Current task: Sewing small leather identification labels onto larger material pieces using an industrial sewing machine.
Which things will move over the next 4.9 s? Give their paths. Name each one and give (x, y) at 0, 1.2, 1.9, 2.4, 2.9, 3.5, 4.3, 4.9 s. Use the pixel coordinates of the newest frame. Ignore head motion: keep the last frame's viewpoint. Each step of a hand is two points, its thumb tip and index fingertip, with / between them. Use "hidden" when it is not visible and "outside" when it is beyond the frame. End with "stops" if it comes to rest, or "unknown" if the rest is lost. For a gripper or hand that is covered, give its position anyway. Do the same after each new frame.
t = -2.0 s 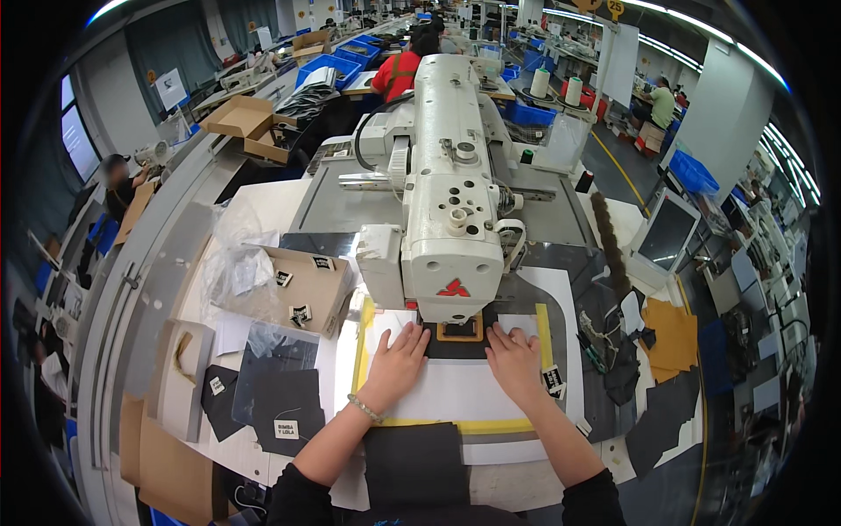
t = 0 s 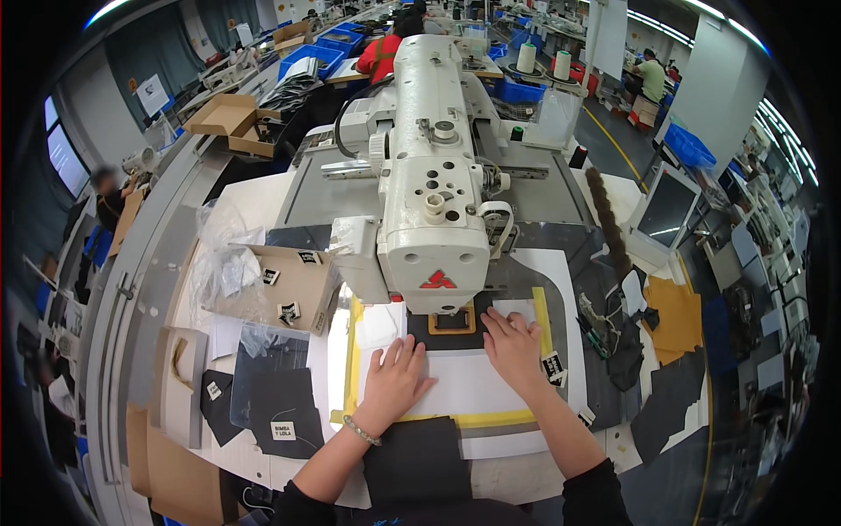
small white brand label: (552, 364) (508, 371) (449, 328) (448, 319) stops
left hand: (432, 379)/(418, 346) (458, 390)/(458, 353) (439, 336)/(441, 330) (437, 344)/(445, 332) (454, 359)/(451, 328) (430, 363)/(424, 331) stops
right hand: (488, 337)/(486, 317) (509, 373)/(514, 353) (463, 332)/(459, 326) (463, 330)/(457, 323) (458, 345)/(456, 324) stops

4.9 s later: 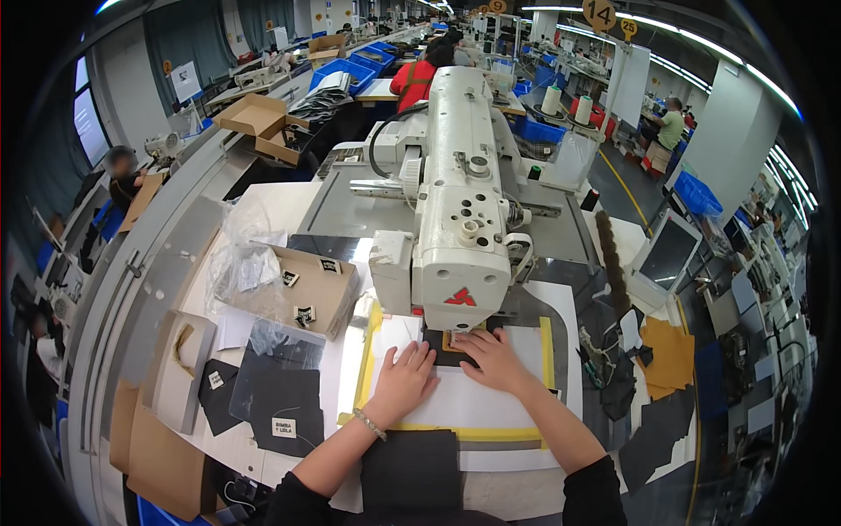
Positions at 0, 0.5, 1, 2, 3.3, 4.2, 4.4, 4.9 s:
left hand: (434, 379)/(431, 353) (434, 380)/(431, 354) (432, 380)/(429, 355) (429, 371)/(427, 347) (431, 355)/(445, 346) (422, 349)/(442, 341) (417, 344)/(434, 336) (404, 345)/(413, 333)
right hand: (464, 365)/(457, 345) (465, 365)/(458, 346) (466, 366)/(457, 347) (478, 358)/(476, 349) (458, 375)/(458, 357) (465, 361)/(471, 353) stops

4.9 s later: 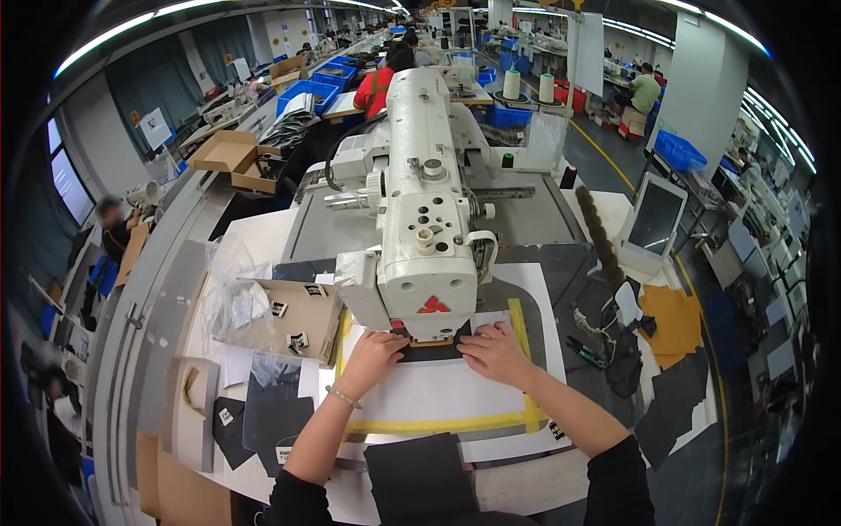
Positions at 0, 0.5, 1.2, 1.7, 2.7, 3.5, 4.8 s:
black fabric panel: (432, 348) (450, 347) (447, 355) (432, 422) (416, 442) (409, 422) (278, 440)
small white brand label: (451, 338) (451, 338) (453, 357) (454, 431) (439, 439) hidden (287, 458)
thread snips on a cord: (585, 352) (585, 352) (585, 352) (585, 352) (471, 380) (494, 365) (597, 360)
left hand: (400, 355)/(406, 343) (416, 369)/(422, 366) (426, 379)/(431, 375) (448, 457)/(460, 451) (443, 479)/(453, 468) (384, 419)/(380, 416) (393, 426)/(392, 413)
right hand: (467, 356)/(464, 349) (487, 361)/(484, 355) (494, 376)/(489, 371) (556, 379)/(571, 363) (465, 387)/(451, 363) (489, 372)/(487, 358) (540, 404)/(540, 376)

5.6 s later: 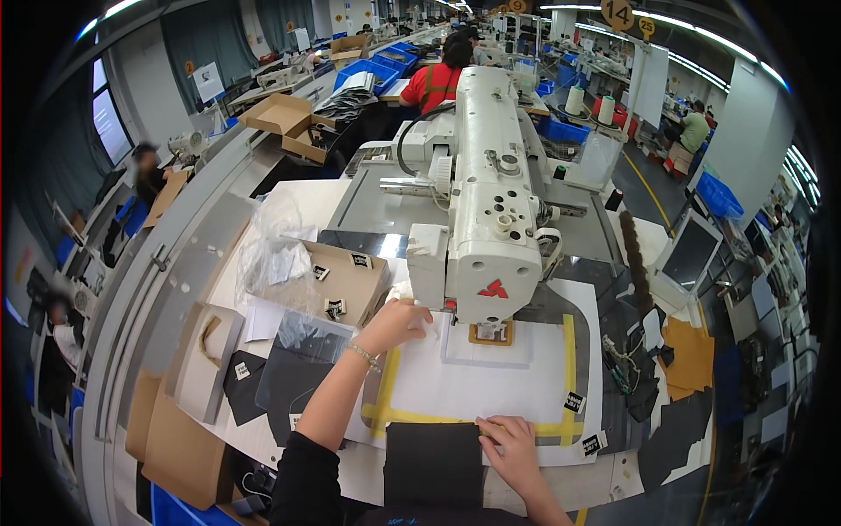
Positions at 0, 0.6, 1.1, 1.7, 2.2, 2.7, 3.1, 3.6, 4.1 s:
thin white backing patch: (423, 323) (424, 324) (418, 322) (470, 404) (470, 408) (467, 411) (476, 389) (493, 361) (494, 359)
left hand: (419, 336)/(425, 325) (419, 335)/(422, 326) (414, 328)/(419, 323) (456, 403)/(469, 387) (455, 411)/(469, 393) (444, 413)/(456, 405) (427, 366)/(424, 335) (478, 382)/(489, 367) (479, 391)/(493, 365)
right hand: (482, 440)/(480, 423) (484, 440)/(484, 424) (484, 439)/(483, 422) (479, 409)/(478, 411) (484, 406)/(478, 408) (477, 397)/(476, 402) (491, 386)/(490, 389) (504, 368)/(504, 364) (500, 384)/(501, 366)

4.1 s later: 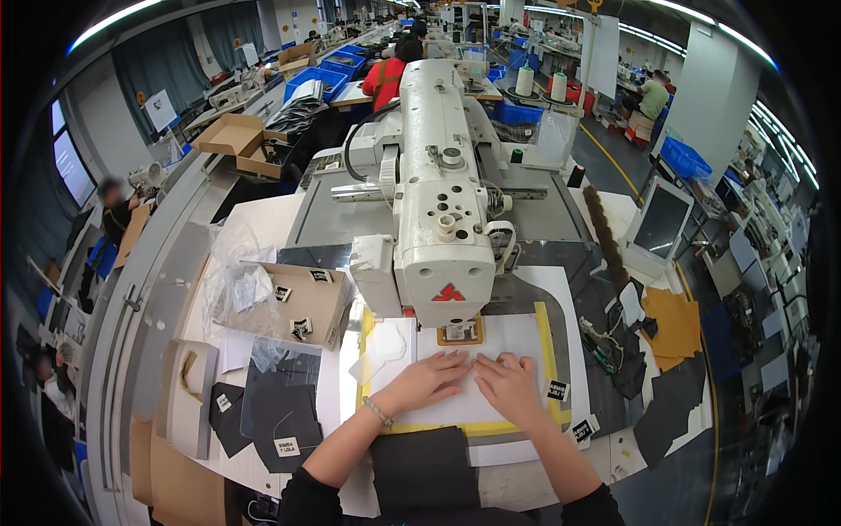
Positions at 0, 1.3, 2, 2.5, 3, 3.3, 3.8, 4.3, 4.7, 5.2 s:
black fabric panel: (423, 468) (423, 468) (423, 468) (429, 476) (426, 474) (426, 473) (430, 469) (531, 370) (527, 358) (510, 343)
thin white backing patch: (468, 358) (464, 343) (458, 336) (458, 336) (458, 336) (458, 336) (458, 336) (458, 336) (458, 336) hidden
left hand: (458, 391)/(469, 364) (481, 372)/(467, 338) (449, 445)/(461, 426) (446, 446)/(458, 427) (442, 453)/(455, 426) (443, 454)/(455, 426) (443, 448)/(449, 442) (506, 414)/(519, 377) (473, 388)/(483, 382) (460, 378)/(472, 370)
right hand: (479, 382)/(477, 363) (464, 379)/(463, 356) (472, 468)/(466, 449) (469, 475)/(466, 450) (467, 473)/(463, 448) (463, 476)/(456, 451) (473, 482)/(456, 471) (533, 392)/(548, 352) (533, 390)/(555, 342) (519, 370)/(541, 319)

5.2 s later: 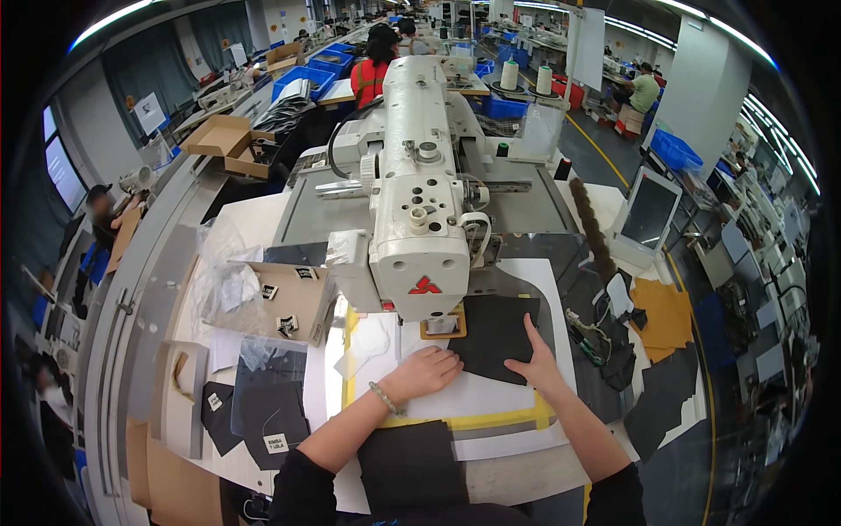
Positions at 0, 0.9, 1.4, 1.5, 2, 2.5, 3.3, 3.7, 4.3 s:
black fabric panel: (494, 337) (443, 335) stops
left hand: (446, 373)/(457, 365) (410, 368)/(409, 352) (409, 371)/(402, 356) (408, 371)/(402, 357) (408, 373)/(402, 355) (408, 373)/(406, 356) stops
right hand: (505, 364)/(527, 312) (481, 361)/(470, 350) (492, 360)/(478, 353) (493, 361)/(479, 354) (491, 363)/(480, 351) (490, 364)/(480, 354) (485, 368)/(479, 355) (517, 377)/(518, 355) (539, 390)/(548, 376)

